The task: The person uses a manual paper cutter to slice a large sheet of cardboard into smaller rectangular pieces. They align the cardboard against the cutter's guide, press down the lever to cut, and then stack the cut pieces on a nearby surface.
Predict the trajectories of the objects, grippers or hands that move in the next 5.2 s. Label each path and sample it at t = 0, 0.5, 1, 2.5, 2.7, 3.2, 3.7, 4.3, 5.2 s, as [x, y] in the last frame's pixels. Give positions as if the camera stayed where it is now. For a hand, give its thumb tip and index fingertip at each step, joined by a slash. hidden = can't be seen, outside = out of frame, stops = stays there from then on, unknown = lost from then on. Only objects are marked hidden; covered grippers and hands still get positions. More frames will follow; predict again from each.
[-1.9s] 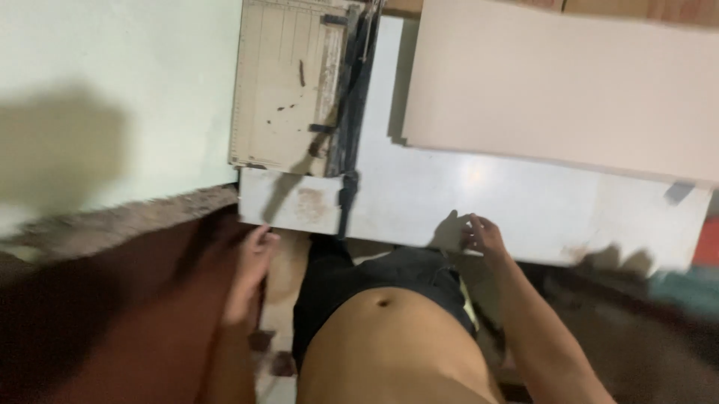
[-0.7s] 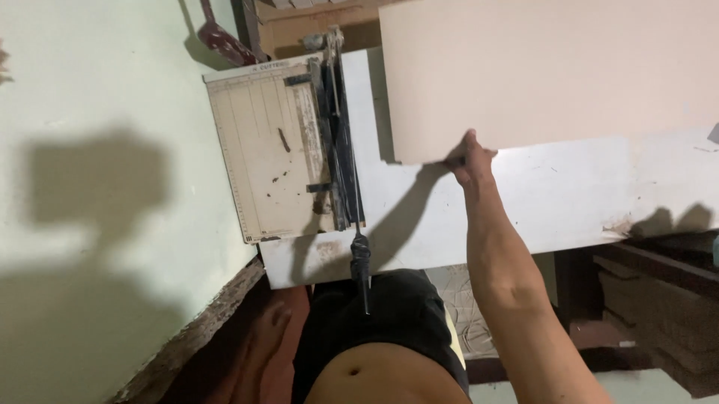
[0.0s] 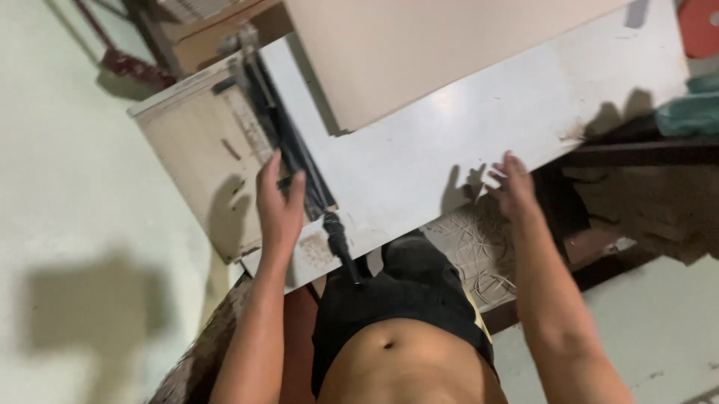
large beige cardboard sheet: [449, 39] outside outside [424, 31] [424, 31] [424, 31] [457, 7] [429, 55] [432, 106]
stack of large cardboard sheets: [449, 45] outside outside [437, 28] stops
left hand: [298, 172]/[276, 153] [338, 60]/[316, 72] [341, 51]/[310, 73] [288, 274]/[283, 265] [292, 290]/[285, 281] [287, 320]/[283, 313] [273, 285]/[266, 276] [266, 239]/[259, 230] [270, 221]/[249, 193]
right hand: [510, 145]/[514, 155] [659, 19]/[625, 34] outside [378, 166]/[392, 160] [367, 150]/[380, 146] [324, 162]/[321, 169] [382, 99]/[390, 115] [393, 160]/[403, 167] [422, 175]/[431, 177]

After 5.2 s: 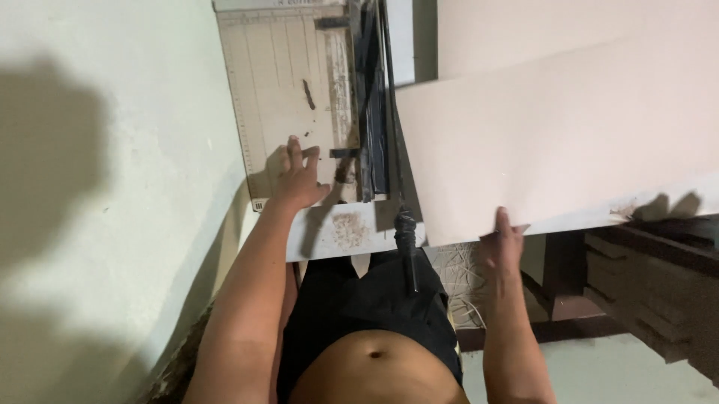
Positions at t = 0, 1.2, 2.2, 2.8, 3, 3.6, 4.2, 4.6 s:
large beige cardboard sheet: [567, 140] [527, 104] [543, 99] [543, 86] [551, 92] [527, 106] [558, 102] [558, 102]
paper cutter lever with black handle: [404, 222] [404, 222] [401, 216] [411, 216] [411, 216] [411, 216] [396, 210] [397, 208]
cut cardboard strip: hidden hidden hidden [380, 95] [319, 92] [294, 88] stops
left hand: [329, 186]/[315, 148] [364, 148]/[354, 107] [365, 152]/[374, 96] [375, 161]/[382, 154] [340, 173]/[340, 173] [373, 157]/[373, 98] stops
right hand: [503, 200]/[504, 203] [441, 171]/[437, 171] [390, 243]/[413, 204] [469, 189]/[463, 188] [499, 160]/[491, 172] [455, 168]/[446, 179] [391, 234]/[408, 201] [392, 237]/[408, 203]

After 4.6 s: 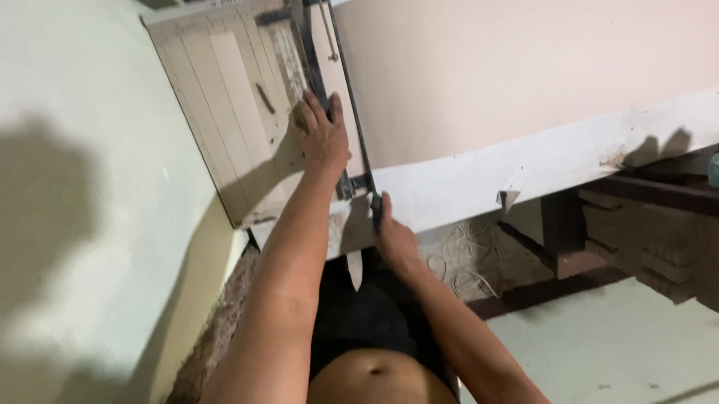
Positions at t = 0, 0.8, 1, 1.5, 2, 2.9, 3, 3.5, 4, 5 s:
large beige cardboard sheet: [528, 70] [515, 70] [513, 69] [506, 76] [520, 66] [505, 76] [503, 78] [520, 68] stops
paper cutter lever with black handle: [376, 204] [385, 212] [385, 212] [382, 215] [387, 216] [387, 216] [387, 216] [378, 205] [381, 216] [388, 215]
cut cardboard strip: [338, 84] [273, 107] [267, 105] [267, 105] [267, 105] hidden hidden hidden hidden hidden
cut cardboard strip: hidden hidden hidden hidden [340, 92] [252, 114] [252, 114] [252, 114] [252, 114] hidden
cut cardboard strip: hidden hidden hidden hidden hidden hidden hidden [340, 90] [336, 87] [249, 116]
left hand: [342, 156]/[331, 97] [304, 150]/[307, 130] [355, 156]/[335, 98] [343, 160]/[332, 96] [364, 131]/[337, 112] [354, 156]/[333, 98] [343, 155]/[330, 98] [342, 154]/[332, 95] [336, 150]/[339, 97] [333, 151]/[330, 107]
right hand: [376, 234]/[387, 197] [439, 166]/[446, 170] [431, 160]/[432, 159] [364, 247]/[397, 189] [392, 230]/[400, 206] [416, 156]/[413, 160] [411, 156]/[408, 168] [373, 227]/[384, 193] [372, 237]/[392, 196] [427, 156]/[431, 153]

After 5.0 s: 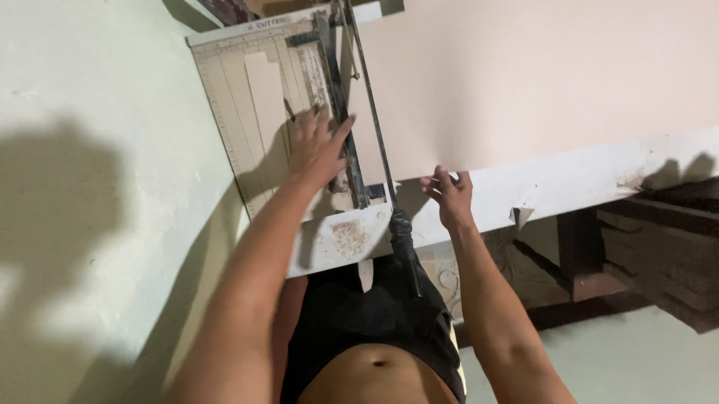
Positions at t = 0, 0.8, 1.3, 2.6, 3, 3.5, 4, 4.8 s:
large beige cardboard sheet: [534, 84] [533, 90] [541, 82] [533, 84] [541, 83] [517, 89] [516, 89] [528, 90]
cut cardboard strip: hidden [355, 102] [311, 121] [272, 118] [272, 118] hidden hidden hidden
cut cardboard strip: hidden hidden hidden [358, 104] [316, 116] [271, 108] [271, 108] hidden
left hand: [350, 159]/[349, 118] [359, 162]/[350, 106] [333, 188]/[330, 192] [353, 157]/[355, 109] [343, 190]/[337, 197] [363, 160]/[354, 111] [355, 163]/[353, 106] [325, 181]/[324, 184]
right hand: [441, 168]/[444, 165] [385, 241]/[399, 204] [455, 163]/[466, 171] [385, 249]/[410, 208] [462, 166]/[467, 172] [439, 172]/[441, 171] [380, 246]/[404, 205] [472, 161]/[473, 172]

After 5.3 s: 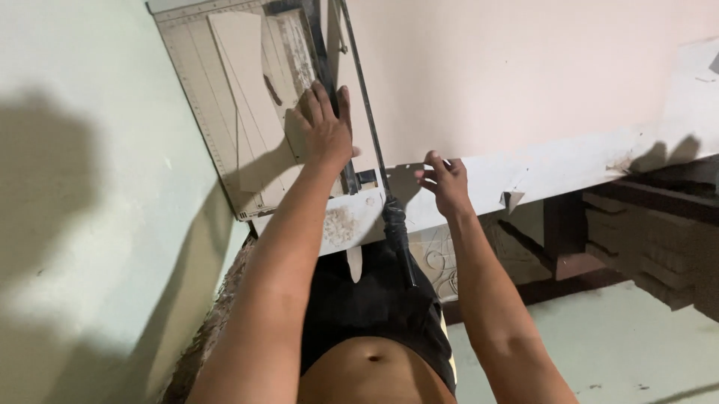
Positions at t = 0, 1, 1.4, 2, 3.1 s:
large beige cardboard sheet: [506, 70] [522, 66] [514, 91] [504, 75] [501, 56]
cut cardboard strip: hidden [342, 90] [263, 90] [263, 90] hidden
left hand: [360, 149]/[344, 91] [362, 161]/[350, 175] [301, 149]/[308, 144] [346, 146]/[341, 83] [323, 185]/[320, 193]
right hand: [430, 153]/[430, 158] [431, 181]/[437, 176] [451, 170]/[458, 168] [400, 205]/[416, 173] [380, 187]/[374, 170]

